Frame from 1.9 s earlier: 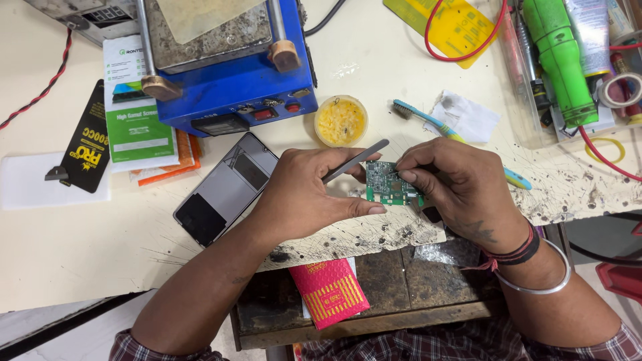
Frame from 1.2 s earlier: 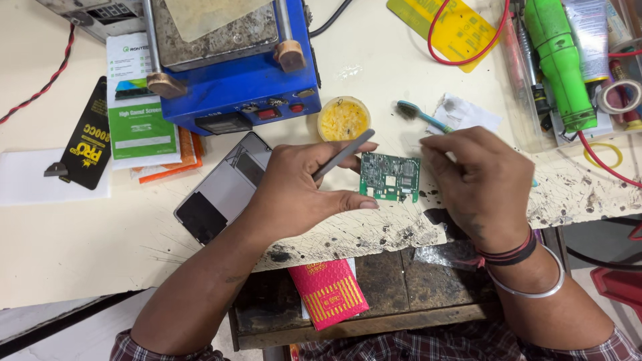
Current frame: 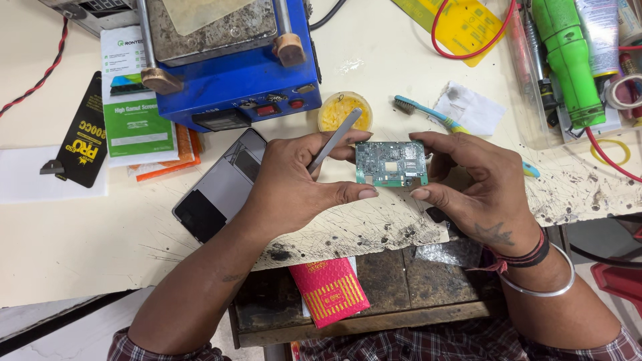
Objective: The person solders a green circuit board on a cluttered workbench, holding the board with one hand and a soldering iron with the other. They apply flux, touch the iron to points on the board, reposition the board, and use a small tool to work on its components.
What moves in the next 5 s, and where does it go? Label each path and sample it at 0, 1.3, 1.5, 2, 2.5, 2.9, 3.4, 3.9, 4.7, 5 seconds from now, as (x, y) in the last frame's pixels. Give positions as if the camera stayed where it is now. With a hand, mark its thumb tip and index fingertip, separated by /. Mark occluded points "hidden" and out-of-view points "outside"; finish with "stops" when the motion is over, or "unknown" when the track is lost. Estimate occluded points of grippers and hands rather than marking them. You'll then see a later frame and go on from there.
green circuit board: (391, 164) (390, 165) (390, 164) (391, 165) (389, 164) (390, 163) (389, 163) (380, 180) (385, 183) (385, 182)
grey metal tweezers: (334, 140) (336, 140) (335, 139) (335, 139) (335, 139) (335, 140) (336, 141) (352, 155) (361, 161) (361, 160)
left hand: (375, 198)/(367, 133) (372, 198)/(365, 131) (372, 198)/(366, 130) (375, 198)/(367, 131) (376, 197)/(365, 133) (375, 198)/(364, 134) (375, 194)/(365, 135) (364, 209)/(370, 149) stops
right hand: (410, 195)/(418, 138) (408, 196)/(417, 140) (408, 196)/(417, 140) (410, 194)/(418, 139) (409, 197)/(417, 138) (408, 194)/(416, 137) (409, 190)/(416, 139) (422, 150)/(432, 129) (413, 159)/(423, 150) (412, 157)/(423, 148)

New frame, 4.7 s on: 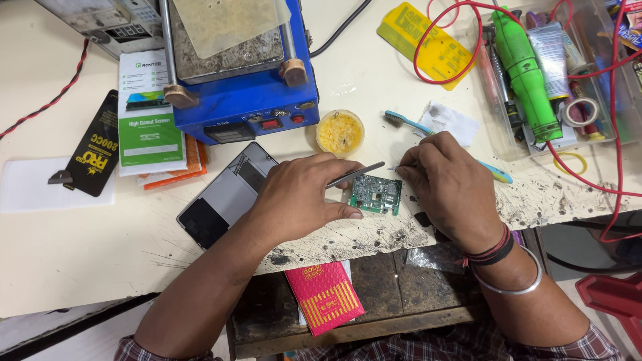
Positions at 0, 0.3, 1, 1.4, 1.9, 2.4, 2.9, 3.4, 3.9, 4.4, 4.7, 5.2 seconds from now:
green circuit board: (376, 195) (376, 194) (375, 193) (374, 192) (374, 192) (373, 191) (373, 190) (373, 189) (369, 187) (368, 188) (366, 184) (366, 181)
grey metal tweezers: (354, 174) (354, 174) (351, 173) (351, 173) (350, 172) (349, 171) (350, 169) (350, 170) (350, 164) (347, 165) (344, 162) (347, 159)
small thin metal blade: (400, 168) (399, 170) (399, 165) (399, 168) (400, 167) (397, 172) (397, 171) (405, 172) (418, 181) (447, 185) (427, 187) hidden
left hand: (359, 223)/(359, 168) (359, 222)/(358, 166) (358, 220)/(358, 165) (357, 221)/(357, 164) (357, 219)/(357, 164) (356, 219)/(356, 164) (356, 217)/(356, 160) (354, 215)/(356, 162) (351, 213)/(350, 159) (348, 214)/(351, 162) (348, 210)/(348, 161) (350, 208)/(347, 154)
right hand: (401, 173)/(410, 165) (400, 172)/(409, 163) (401, 171)/(405, 160) (399, 173)/(406, 163) (398, 174)/(403, 165) (397, 176)/(405, 166) (400, 171)/(410, 164) (417, 166)/(418, 159) (425, 243)/(429, 182) (466, 255)/(482, 193) (430, 254)/(436, 191) (423, 255)/(408, 238)

